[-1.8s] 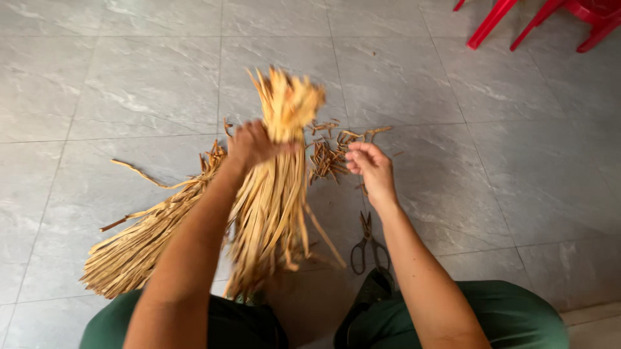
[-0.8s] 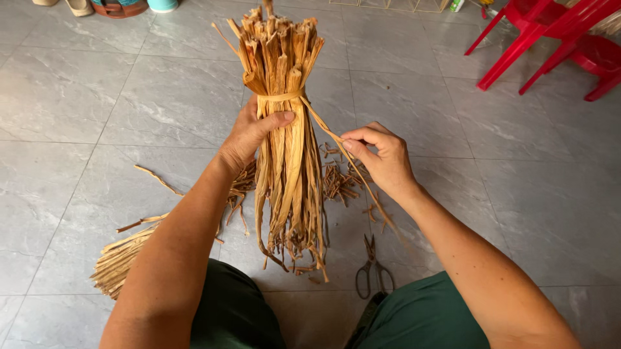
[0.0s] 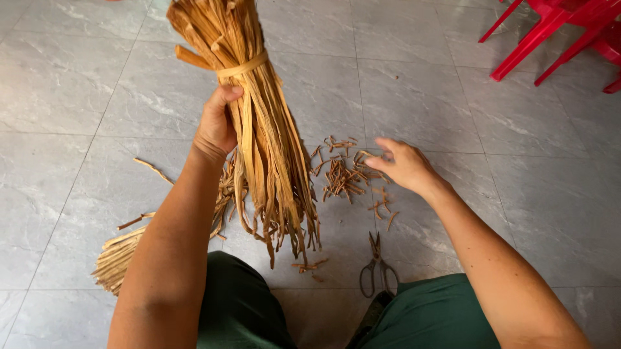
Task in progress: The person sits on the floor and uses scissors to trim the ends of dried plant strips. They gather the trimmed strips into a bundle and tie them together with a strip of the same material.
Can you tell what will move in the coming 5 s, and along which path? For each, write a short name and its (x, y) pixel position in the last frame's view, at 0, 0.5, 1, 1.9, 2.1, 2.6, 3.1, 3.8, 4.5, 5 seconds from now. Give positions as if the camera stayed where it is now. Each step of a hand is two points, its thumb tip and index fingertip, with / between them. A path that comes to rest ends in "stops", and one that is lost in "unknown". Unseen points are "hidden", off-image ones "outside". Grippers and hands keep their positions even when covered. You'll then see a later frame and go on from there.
tied bundle of dried plant strips with trimmed ends: (257, 121) (301, 128) (316, 113) (294, 124) (303, 134) (325, 152) (326, 152) (295, 121) (345, 119) (374, 121)
left hand: (237, 88)/(254, 74) (267, 76)/(299, 68) (316, 130)/(306, 82) (280, 130)/(290, 99) (286, 143)/(304, 106) (307, 160)/(323, 119) (308, 161)/(322, 125) (274, 122)/(279, 106) (344, 126)/(324, 84) (326, 157)/(322, 115)
right hand: (369, 164)/(377, 140) (317, 164)/(330, 113) (336, 150)/(361, 108) (345, 154)/(346, 154) (378, 122)/(382, 115) (367, 115)/(375, 110) (383, 107)/(392, 111) (377, 134)/(389, 106) (353, 128)/(361, 104) (389, 117)/(401, 101)

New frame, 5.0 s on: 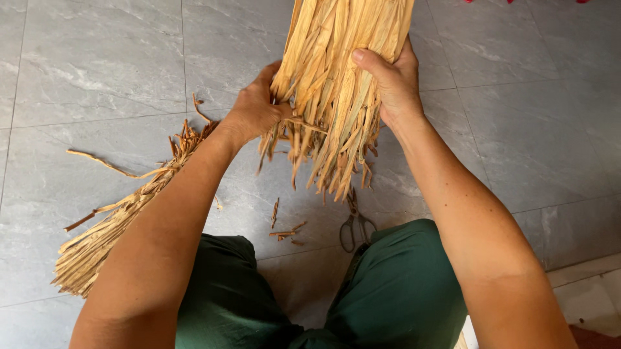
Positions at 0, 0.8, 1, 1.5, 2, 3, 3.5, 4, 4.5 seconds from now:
tied bundle of dried plant strips with trimmed ends: (342, 63) (368, 56) (392, 55) (411, 50) (545, 51) (441, 164) stops
bundle of dried plant strips with ragged ends: (126, 218) (126, 218) (126, 218) (126, 218) (126, 218) (126, 218) (128, 185) (138, 131) (259, 86)
left hand: (291, 111)/(280, 60) (266, 98)/(263, 82) (279, 106)/(285, 113) (286, 141)/(295, 139) (230, 163)/(243, 144) (116, 146)/(114, 138) (187, 176)/(178, 160) (185, 141)/(178, 145) (256, 95)/(261, 60)
right hand: (358, 56)/(371, 34) (384, 46)/(400, 28) (416, 41)/(430, 25) (441, 41)/(450, 31) (556, 147)/(600, 129) (370, 223)/(377, 213) (355, 221)/(360, 213) (362, 194)/(360, 185) (288, 103)/(297, 71)

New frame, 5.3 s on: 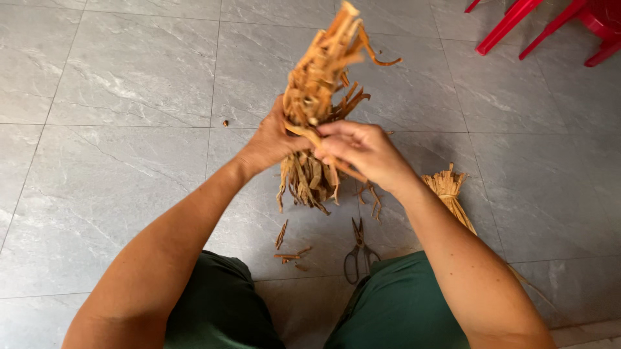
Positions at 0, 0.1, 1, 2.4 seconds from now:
bundle of dried plant strips with ragged ends: (312, 121) (306, 122) (318, 150) (311, 158)
left hand: (328, 144)/(305, 88) (310, 135)/(302, 95) (320, 135)/(318, 119) (319, 144)/(321, 139)
right hand: (329, 140)/(323, 138) (353, 120)/(342, 119) (325, 155)/(337, 130) (334, 154)/(331, 137)

